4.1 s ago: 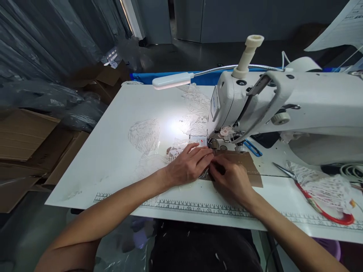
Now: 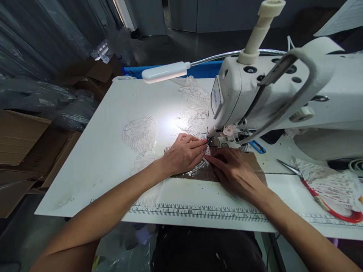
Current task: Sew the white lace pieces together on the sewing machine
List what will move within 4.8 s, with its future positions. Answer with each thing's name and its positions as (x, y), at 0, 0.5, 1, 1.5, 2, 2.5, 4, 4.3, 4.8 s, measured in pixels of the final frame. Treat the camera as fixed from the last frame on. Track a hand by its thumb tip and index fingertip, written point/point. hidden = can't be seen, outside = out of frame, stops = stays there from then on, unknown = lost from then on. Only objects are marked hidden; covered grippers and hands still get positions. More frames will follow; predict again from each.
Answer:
white lace piece: (202, 159) (204, 156) (204, 154) (203, 149) (203, 147) (204, 148) (202, 145) (201, 140) (199, 137)
blue thread snips: (256, 147) (256, 147) (256, 147) (256, 147) (256, 147) (256, 147) (236, 157) (220, 148) (210, 142)
left hand: (204, 155)/(209, 149) (204, 154)/(210, 150) (204, 154)/(209, 149) (204, 153)/(210, 148) (206, 147)/(206, 143) (201, 146)/(202, 144) (210, 153)/(209, 146) (208, 149)/(205, 139) (205, 148)/(204, 137)
right hand: (217, 166)/(206, 158) (216, 166)/(205, 159) (217, 166)/(206, 159) (217, 165)/(205, 155) (215, 160)/(206, 148) (231, 153)/(228, 153) (236, 162)/(235, 161) (221, 155)/(221, 158) (211, 148)/(213, 148)

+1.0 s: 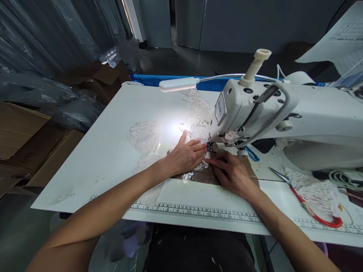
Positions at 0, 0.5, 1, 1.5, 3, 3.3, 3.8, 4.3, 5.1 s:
white lace piece: (204, 157) (204, 153) (204, 151) (205, 152) (204, 149) (202, 144) (201, 142) (200, 142) (208, 153)
blue thread snips: (251, 153) (251, 153) (251, 153) (251, 153) (234, 162) (219, 153) (211, 147) (208, 147) (234, 151)
left hand: (205, 157)/(209, 153) (205, 156)/(210, 152) (206, 151)/(207, 147) (203, 149)/(204, 148) (210, 157)/(209, 151) (208, 153)/(206, 144) (206, 152)/(205, 142) (206, 152)/(204, 140) (208, 156)/(209, 154)
right hand: (216, 169)/(206, 162) (216, 168)/(206, 159) (214, 164)/(207, 153) (229, 157)/(227, 157) (234, 166)/(232, 165) (220, 159)/(220, 163) (211, 152)/(213, 153) (209, 151)/(211, 152) (239, 159)/(238, 153)

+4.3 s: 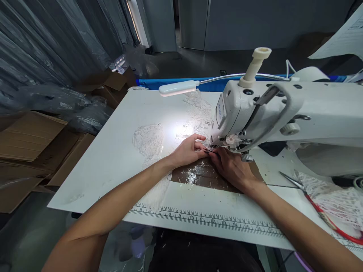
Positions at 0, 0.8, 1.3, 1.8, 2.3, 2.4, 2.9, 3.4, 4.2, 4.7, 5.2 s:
white lace piece: (202, 144) (212, 157) (212, 153) (210, 152) (211, 156) (211, 156) (211, 156) (211, 157) (206, 147) (203, 140) (202, 137)
blue thread snips: (212, 150) (240, 154) (261, 157) stops
left hand: (209, 155)/(207, 142) (211, 160)/(212, 157) (210, 155)/(210, 157) (211, 158)/(209, 161) (211, 160)/(210, 161) (211, 160)/(210, 160) (209, 163)/(209, 163) (208, 166)/(211, 163) (209, 168)/(208, 161) (209, 165)/(210, 153) (210, 164)/(207, 156)
right hand: (212, 154)/(215, 155) (244, 163)/(243, 156) (229, 157)/(228, 161) (229, 159)/(225, 158) (226, 161)/(220, 157) (224, 163)/(216, 156) (225, 164)/(215, 155) (227, 166)/(216, 158) (220, 167)/(212, 158) (226, 163)/(219, 156) (233, 157)/(234, 163)

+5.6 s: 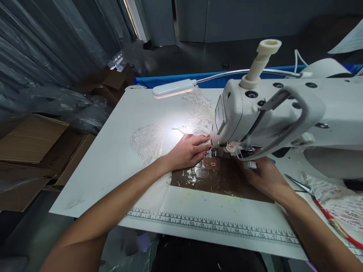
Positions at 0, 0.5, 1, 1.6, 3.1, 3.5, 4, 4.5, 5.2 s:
white lace piece: (197, 131) (202, 138) stops
white lace piece: (158, 193) (158, 193) (158, 193) (155, 197) (215, 191) (218, 188) (220, 194) (200, 180) (202, 163)
left hand: (205, 153)/(207, 155) (190, 145)/(193, 147) (163, 170)/(165, 168) (166, 169)/(161, 166) (210, 174)/(213, 172) (215, 175)/(214, 175) (215, 185)/(213, 175) (214, 157)/(211, 157) (209, 179)/(208, 178)
right hand: (240, 161)/(235, 157) (234, 169)/(232, 163) (231, 172)/(227, 161) (233, 173)/(227, 163) (234, 169)/(229, 167) (231, 172)/(223, 168) (223, 183)/(218, 185) (211, 175)/(209, 168) (220, 169)/(210, 159)

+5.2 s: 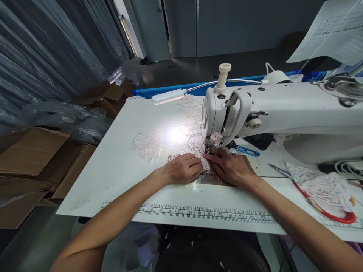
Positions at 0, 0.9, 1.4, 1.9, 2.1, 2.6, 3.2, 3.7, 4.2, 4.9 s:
left hand: (203, 171)/(202, 172) (205, 172)/(205, 173) (205, 173)/(203, 174) (204, 171)/(203, 159) (203, 171)/(202, 161) (200, 168)/(201, 163) (203, 169)/(204, 160) (203, 164)/(205, 157) (203, 160)/(206, 154) (203, 161)/(206, 155)
right hand: (213, 163)/(204, 155) (218, 165)/(207, 158) (221, 170)/(207, 164) (219, 174)/(207, 169) (218, 173)/(206, 169) (218, 173)/(206, 171) (218, 175)/(206, 171) (216, 174)/(204, 169) (215, 171)/(205, 166) (214, 172)/(205, 164)

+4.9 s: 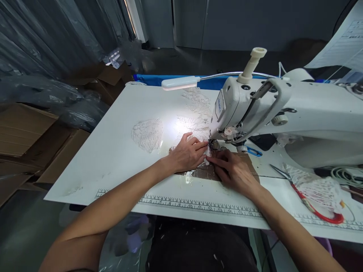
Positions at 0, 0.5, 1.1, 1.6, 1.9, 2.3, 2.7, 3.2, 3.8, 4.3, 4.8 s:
white lace piece: (203, 151) (204, 150) (204, 151) (204, 148) (204, 147) (205, 146) stops
left hand: (207, 156)/(209, 150) (206, 156)/(210, 151) (205, 155)/(209, 150) (206, 155)/(209, 154) (206, 153)/(209, 152) (209, 150)/(209, 147) (204, 154)/(206, 153) (207, 148)/(208, 151) (206, 145)/(207, 148) (208, 155)/(208, 155) (209, 155)/(206, 156)
right hand: (216, 168)/(207, 160) (217, 168)/(207, 160) (216, 167)/(207, 160) (216, 166)/(207, 158) (216, 163)/(208, 154) (217, 159)/(211, 149) (224, 158)/(218, 147) (219, 163)/(212, 154) (216, 166)/(209, 156) (218, 166)/(210, 158) (245, 148)/(239, 142)

